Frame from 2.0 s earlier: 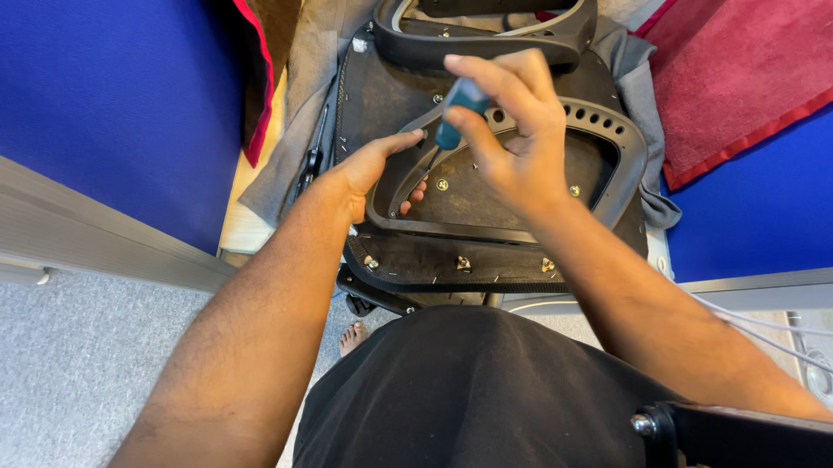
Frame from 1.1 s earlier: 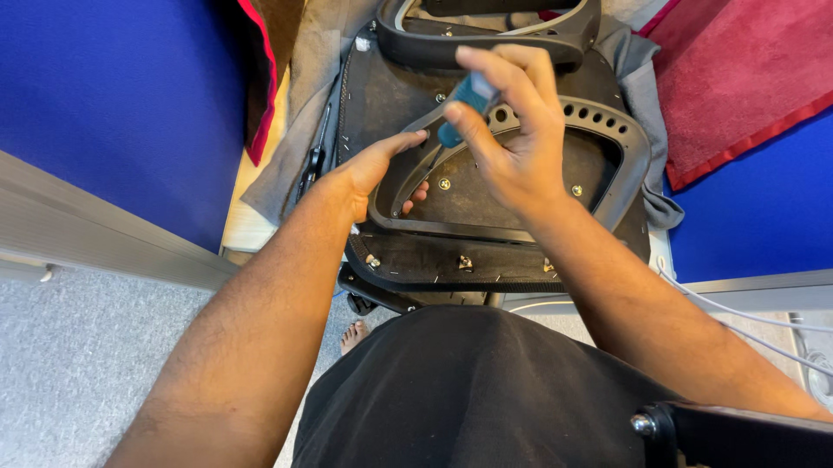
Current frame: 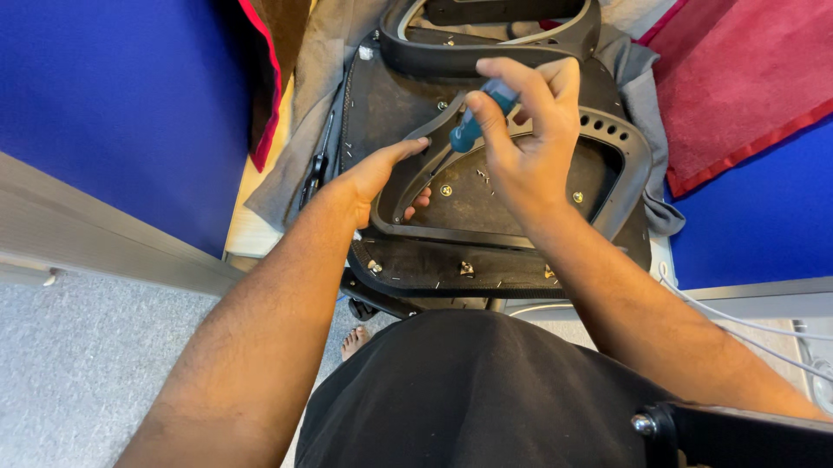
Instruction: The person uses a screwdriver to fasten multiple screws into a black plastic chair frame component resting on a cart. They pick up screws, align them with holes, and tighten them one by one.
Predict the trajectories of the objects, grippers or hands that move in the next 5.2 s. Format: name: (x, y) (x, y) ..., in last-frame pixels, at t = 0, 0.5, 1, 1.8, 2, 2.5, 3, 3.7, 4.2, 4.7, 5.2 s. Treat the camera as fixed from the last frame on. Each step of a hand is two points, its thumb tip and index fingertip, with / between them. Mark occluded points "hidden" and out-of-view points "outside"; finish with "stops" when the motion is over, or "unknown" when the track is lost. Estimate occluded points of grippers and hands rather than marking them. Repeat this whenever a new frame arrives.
teal-handled screwdriver: (474, 125) (455, 122) (445, 124) (447, 125) (442, 132) (443, 129) (444, 120) (465, 108) (465, 108) (440, 109) (440, 111)
right hand: (476, 104)/(489, 65) (444, 122)/(451, 67) (442, 141)/(443, 81) (421, 138)/(434, 73) (436, 149)/(434, 81) (435, 142)/(434, 75) (438, 133)/(442, 63) (446, 117)/(477, 39) (440, 124)/(473, 43) (418, 125)/(429, 49) (430, 111)/(441, 51)

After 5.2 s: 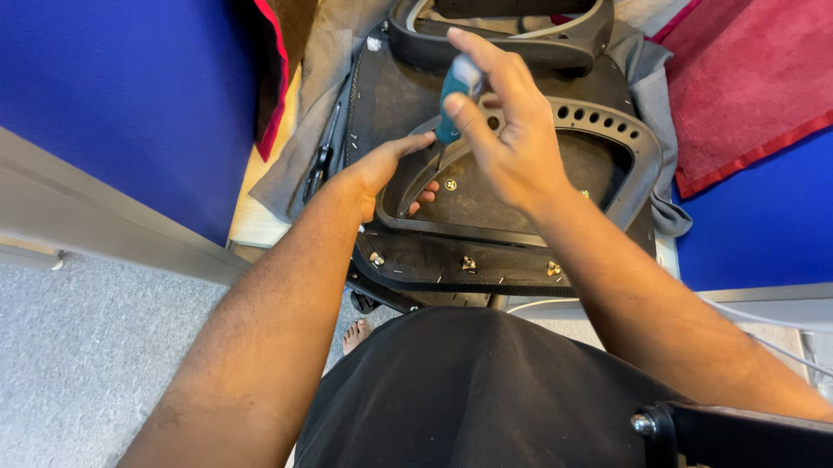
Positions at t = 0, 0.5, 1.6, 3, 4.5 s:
teal-handled screwdriver: (456, 107) (471, 104) (679, 153) (669, 155) (697, 132)
black plastic armrest frame with holes: (517, 173) (516, 176) (527, 169) (553, 187) (553, 187)
left hand: (431, 135)/(437, 168) (430, 137)/(436, 170) (428, 149)/(405, 160) (508, 199)/(506, 195) (532, 178)/(539, 171)
right hand: (446, 106)/(460, 45) (455, 106)/(471, 37) (707, 118)/(776, 87) (684, 137)/(736, 115) (767, 109)/(805, 88)

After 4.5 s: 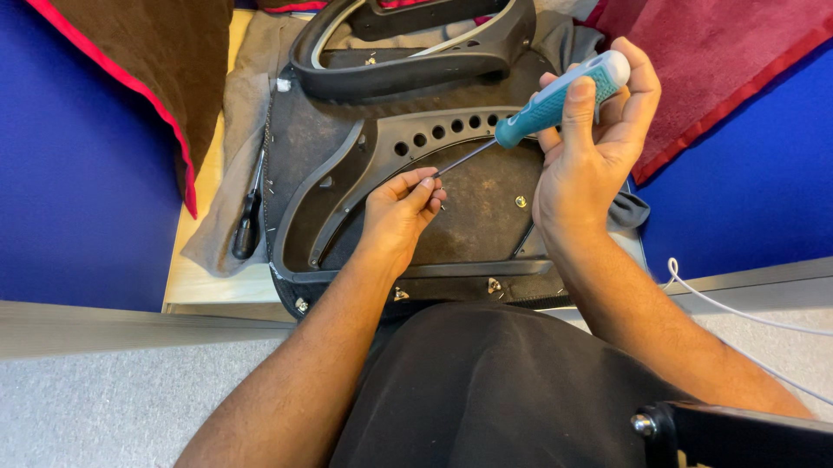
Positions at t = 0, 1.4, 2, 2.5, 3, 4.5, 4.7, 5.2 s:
teal-handled screwdriver: (536, 114) (513, 121) (458, 123) (452, 124) (447, 119) (466, 117) (472, 115) (459, 119)
black plastic armrest frame with holes: (427, 192) (427, 192) (422, 204) (418, 204) (417, 204) (416, 205) (414, 206) (428, 200)
small metal screw: (436, 175) (410, 168) (400, 170) (397, 170) (394, 172) (398, 172) (401, 171) (410, 166)
left hand: (430, 180)/(437, 172) (419, 179)/(409, 156) (355, 158)/(343, 147) (350, 160)/(344, 153) (350, 160)/(343, 153) (351, 160)/(340, 143) (369, 157)/(367, 133) (414, 171)/(414, 163)
right hand: (582, 83)/(618, 55) (540, 109)/(590, 66) (464, 117)/(499, 69) (455, 121)/(488, 75) (464, 125)/(479, 64) (481, 92)/(504, 50) (497, 87)/(510, 54) (464, 100)/(488, 71)

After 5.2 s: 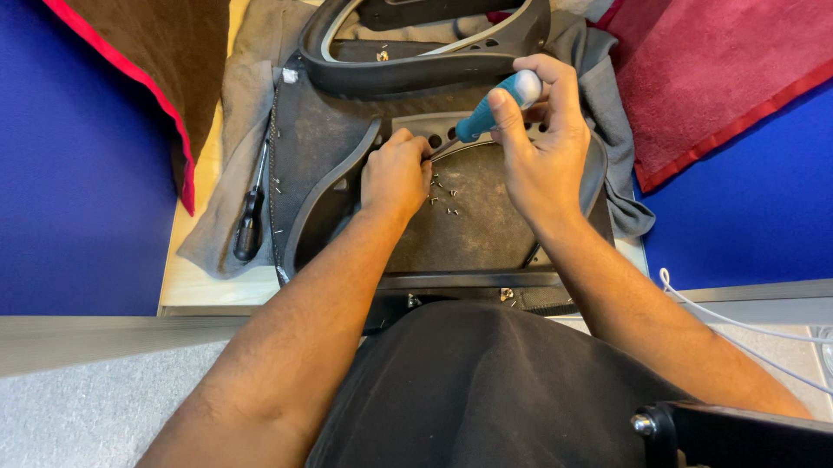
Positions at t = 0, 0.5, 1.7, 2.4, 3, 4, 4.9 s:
teal-handled screwdriver: (485, 114) (508, 114) (496, 120) (473, 124) (464, 118) (455, 110) (460, 100)
left hand: (428, 165)/(428, 157) (429, 167)/(426, 158) (422, 171)/(419, 161) (422, 170)/(418, 161) (422, 171)/(418, 161) (415, 164)/(421, 172) (407, 149)/(423, 153)
right hand: (492, 95)/(519, 67) (527, 94)/(553, 72) (511, 107)/(540, 76) (472, 117)/(501, 72) (480, 113)/(492, 54) (472, 98)/(465, 41) (471, 108)/(489, 46)

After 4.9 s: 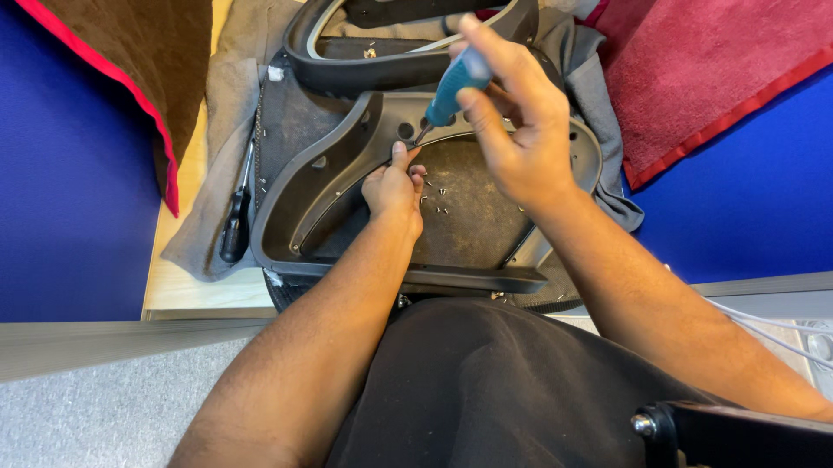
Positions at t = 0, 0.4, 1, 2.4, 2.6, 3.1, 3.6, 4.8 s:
teal-handled screwdriver: (449, 94) (444, 112) (452, 107) (439, 112) (422, 121) (445, 107) (447, 107) (435, 105)
left hand: (399, 144)/(415, 149) (394, 147)/(415, 155) (393, 148)/(415, 155) (399, 150)/(419, 160) (397, 148)/(414, 162) (397, 150)/(417, 160) (396, 151)/(416, 160) (396, 148)/(411, 167)
right hand: (460, 101)/(477, 38) (442, 123)/(450, 60) (461, 102)/(466, 48) (420, 98)/(423, 48) (436, 126)/(421, 75) (459, 78)/(437, 52) (452, 87)/(441, 58) (413, 102)/(423, 57)

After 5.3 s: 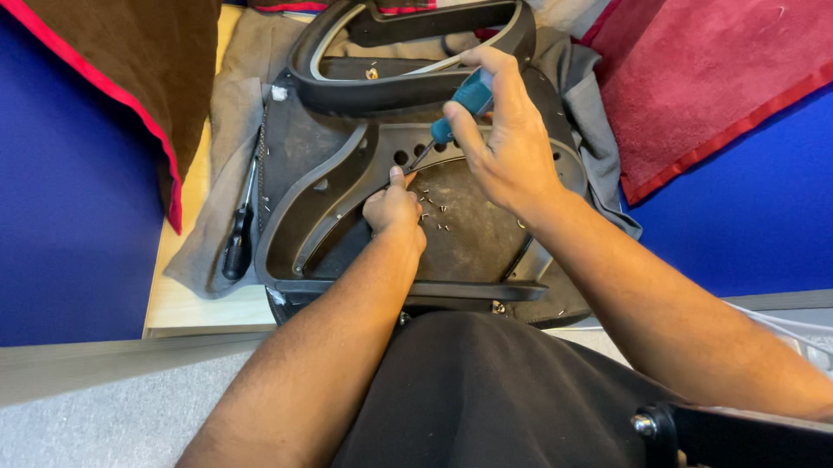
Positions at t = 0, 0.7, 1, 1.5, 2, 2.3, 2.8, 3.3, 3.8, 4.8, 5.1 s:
teal-handled screwdriver: (457, 112) (428, 132) (451, 117) (433, 125) (434, 128) (484, 102) (510, 136) (507, 161) (546, 157) (561, 153) (558, 153)
left hand: (396, 166)/(409, 183) (396, 164)/(413, 179) (396, 166)/(414, 179) (395, 165)/(412, 181) (395, 165)/(413, 179) (387, 168)/(406, 170) (371, 178)/(382, 176) (361, 183)/(370, 182) (396, 194)/(403, 189) (445, 169)/(449, 163) (445, 170)/(449, 165)
right hand: (450, 106)/(466, 51) (428, 148)/(407, 100) (441, 116)/(444, 59) (411, 135)/(420, 83) (411, 129)/(422, 94) (491, 83)/(520, 44) (534, 113)/(564, 82) (545, 141)/(571, 110) (589, 140)/(619, 116) (612, 141)/(635, 121) (603, 138)/(629, 116)

